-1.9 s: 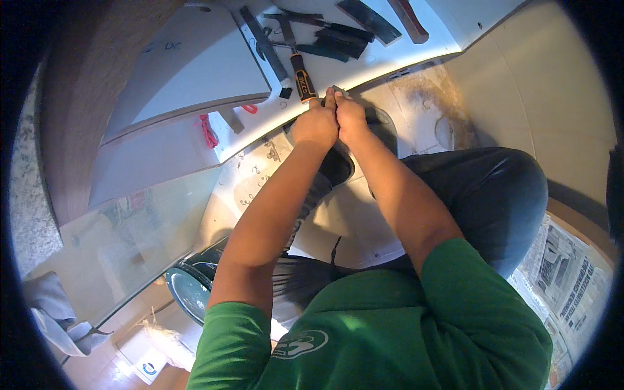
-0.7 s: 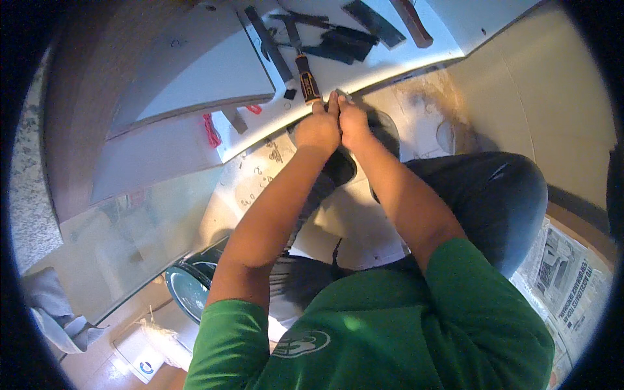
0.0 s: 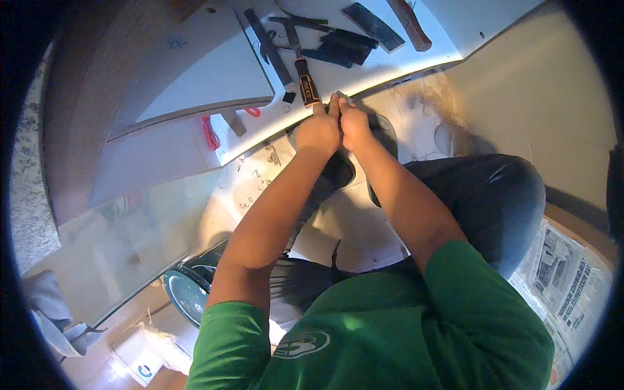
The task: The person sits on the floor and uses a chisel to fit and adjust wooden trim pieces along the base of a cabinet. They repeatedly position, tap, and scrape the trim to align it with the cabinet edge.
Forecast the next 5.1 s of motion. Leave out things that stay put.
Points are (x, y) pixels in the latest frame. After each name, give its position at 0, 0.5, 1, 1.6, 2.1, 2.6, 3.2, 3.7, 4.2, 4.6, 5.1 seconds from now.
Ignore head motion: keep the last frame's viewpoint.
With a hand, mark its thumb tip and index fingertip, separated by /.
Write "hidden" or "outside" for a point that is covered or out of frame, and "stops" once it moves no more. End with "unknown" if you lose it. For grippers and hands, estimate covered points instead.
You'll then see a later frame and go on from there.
flat rectangular metal scraper blade: (341, 99) (334, 101) (335, 101) (340, 100) (428, 83) (438, 109) (433, 101) (431, 99) (356, 107) (327, 111) (320, 108)
left hand: (336, 124)/(333, 96) (329, 124)/(327, 100) (329, 122)/(328, 99) (340, 128)/(334, 98) (345, 121)/(329, 96) (344, 133)/(335, 98) (347, 132)/(333, 97) (326, 132)/(307, 104) (339, 130)/(329, 123) (322, 138)/(310, 110) (321, 130)/(317, 100)
right hand: (342, 98)/(333, 101) (335, 102)/(327, 104) (337, 100)/(328, 104) (341, 97)/(333, 101) (405, 54)/(414, 68) (419, 71)/(440, 88) (416, 67)/(442, 83) (413, 67)/(434, 84) (354, 79)/(350, 85) (328, 104)/(325, 106) (323, 106)/(318, 113)

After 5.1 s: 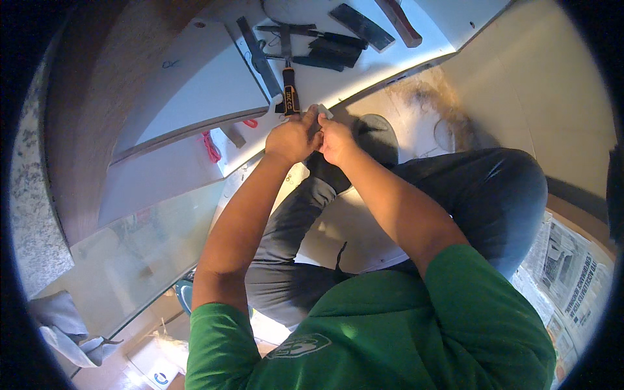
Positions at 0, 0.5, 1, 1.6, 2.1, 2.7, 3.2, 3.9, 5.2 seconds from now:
flat rectangular metal scraper blade: (318, 114) (317, 114) (326, 109) (327, 111) (333, 107) (327, 109) (326, 111) (328, 111) (340, 104)
left hand: (319, 135)/(313, 106) (315, 135)/(313, 106) (319, 131)/(316, 103) (322, 131)/(321, 102) (326, 127)/(325, 99) (324, 129)/(323, 101) (320, 132)/(317, 104) (324, 131)/(320, 104) (336, 125)/(330, 97)
right hand: (321, 111)/(316, 119) (316, 113)/(313, 117) (321, 108)/(317, 112) (323, 109)/(317, 114) (328, 106)/(325, 111) (325, 108)/(320, 113) (322, 109)/(316, 115) (325, 109)/(320, 113) (339, 101)/(333, 105)

